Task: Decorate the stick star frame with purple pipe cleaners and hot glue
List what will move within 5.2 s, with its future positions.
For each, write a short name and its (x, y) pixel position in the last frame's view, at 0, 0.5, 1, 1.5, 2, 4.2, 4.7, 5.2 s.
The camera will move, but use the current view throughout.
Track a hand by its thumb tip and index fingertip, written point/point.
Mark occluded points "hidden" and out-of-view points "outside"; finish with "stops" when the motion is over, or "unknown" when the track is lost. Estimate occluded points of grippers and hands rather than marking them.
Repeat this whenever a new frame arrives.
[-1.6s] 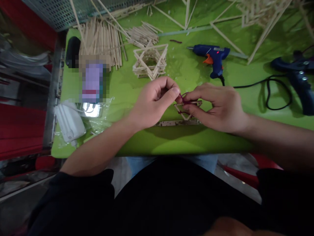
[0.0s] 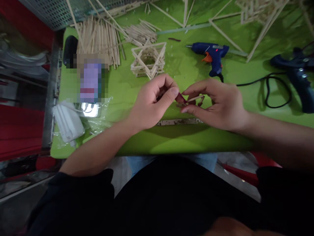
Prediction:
small wooden stick triangle: (191, 102) (183, 98) (187, 98) (187, 101) (188, 95) (179, 108) (181, 114) (176, 117)
purple cord: (183, 100) (182, 98) (186, 100) (185, 101) (186, 98) (181, 98) (184, 107) (183, 106)
left hand: (186, 86)/(174, 96) (176, 77)/(172, 84) (178, 100)/(177, 103) (182, 100)/(180, 104) (181, 100)/(181, 103) (175, 96)/(173, 100) (177, 103)/(178, 107) (176, 103)/(173, 109)
right hand: (179, 112)/(182, 96) (190, 89)/(189, 89) (187, 94)/(188, 95) (188, 97)/(186, 100) (186, 100)/(183, 96) unknown

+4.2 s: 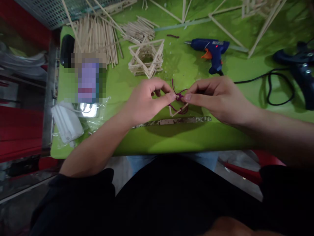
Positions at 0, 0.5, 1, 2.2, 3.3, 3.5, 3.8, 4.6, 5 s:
small wooden stick triangle: (178, 107) (180, 113) (175, 116) (179, 89) (183, 82) (187, 75) (190, 71) (201, 62) (198, 71)
purple cord: (180, 96) (183, 106) (182, 105) (191, 91) (196, 84) (200, 78) (203, 74) (210, 74) (201, 83)
left hand: (174, 95)/(172, 99) (176, 102)/(177, 106) (175, 102)/(172, 108) (171, 95)/(175, 85) (152, 54)/(147, 81) (148, 55)/(153, 85) (176, 77)/(167, 90) (186, 109)/(204, 85) (187, 107)/(200, 89)

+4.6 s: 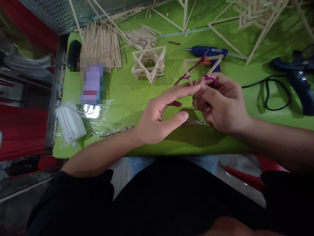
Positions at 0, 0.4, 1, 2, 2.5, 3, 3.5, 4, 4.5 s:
small wooden stick triangle: (200, 69) (197, 77) (189, 83) (190, 90) (189, 88) (194, 96) (193, 95) (187, 88) (187, 88)
purple cord: (209, 80) (201, 88) (189, 99) (189, 106) (189, 104) (191, 106) (189, 106) (188, 99) (187, 101)
left hand: (185, 113)/(203, 90) (187, 110)/(199, 93) (189, 105)/(183, 99) (191, 101)/(178, 105) (189, 100)/(156, 107) (196, 105)/(160, 100) (196, 107)/(160, 100) (191, 96)/(163, 98) (186, 97)/(166, 98)
right hand: (197, 85)/(202, 87) (182, 98)/(190, 95) (188, 105)/(183, 108) (180, 118)/(177, 115) (185, 117)/(186, 122) (185, 110)/(189, 116) (182, 108)/(191, 117) (179, 111)/(186, 99) (179, 109)/(187, 102)

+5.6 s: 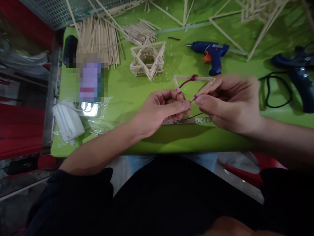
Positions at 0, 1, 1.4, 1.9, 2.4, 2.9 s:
small wooden stick triangle: (192, 87) (190, 84) (180, 72) (175, 64) (161, 48) (160, 47)
purple cord: (195, 98) (195, 94) (190, 87) (188, 81) (178, 74) (177, 76)
left hand: (203, 100)/(182, 105) (198, 100)/(181, 110) (188, 88)/(177, 99) (183, 77)/(174, 94) (171, 71)/(161, 84) (165, 70)/(159, 83)
right hand: (186, 106)/(197, 99) (191, 93)/(195, 95) (186, 90)/(190, 93) (182, 94)/(187, 99) (253, 28)/(245, 27) (212, 62)/(220, 68)

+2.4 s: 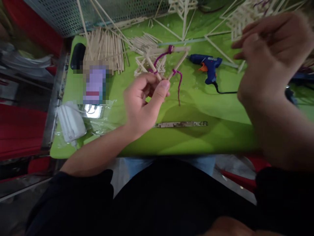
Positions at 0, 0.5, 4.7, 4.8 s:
purple cord: (180, 82) (179, 83) (172, 80) (175, 80)
blue hot glue gun: (208, 64) (210, 63) hidden (222, 75)
left hand: (174, 79)/(165, 89) (169, 78)/(162, 89) (171, 73)/(165, 91) (169, 72)/(164, 91)
right hand: (241, 48)/(234, 46) (208, 72)/(216, 78) unknown

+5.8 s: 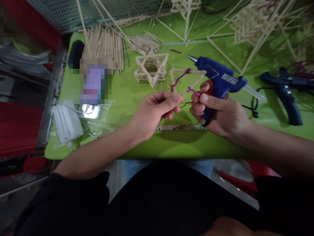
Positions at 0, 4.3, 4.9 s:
small wooden stick triangle: (185, 79) (163, 64) (170, 64)
purple cord: (196, 94) (171, 79) (173, 84)
blue hot glue gun: (219, 75) (221, 95) (221, 96)
left hand: (188, 95)/(180, 103) (165, 72)/(160, 88) (169, 75)/(160, 93)
right hand: (196, 98)/(202, 91) (199, 108)/(195, 103) (200, 109)/(194, 105)

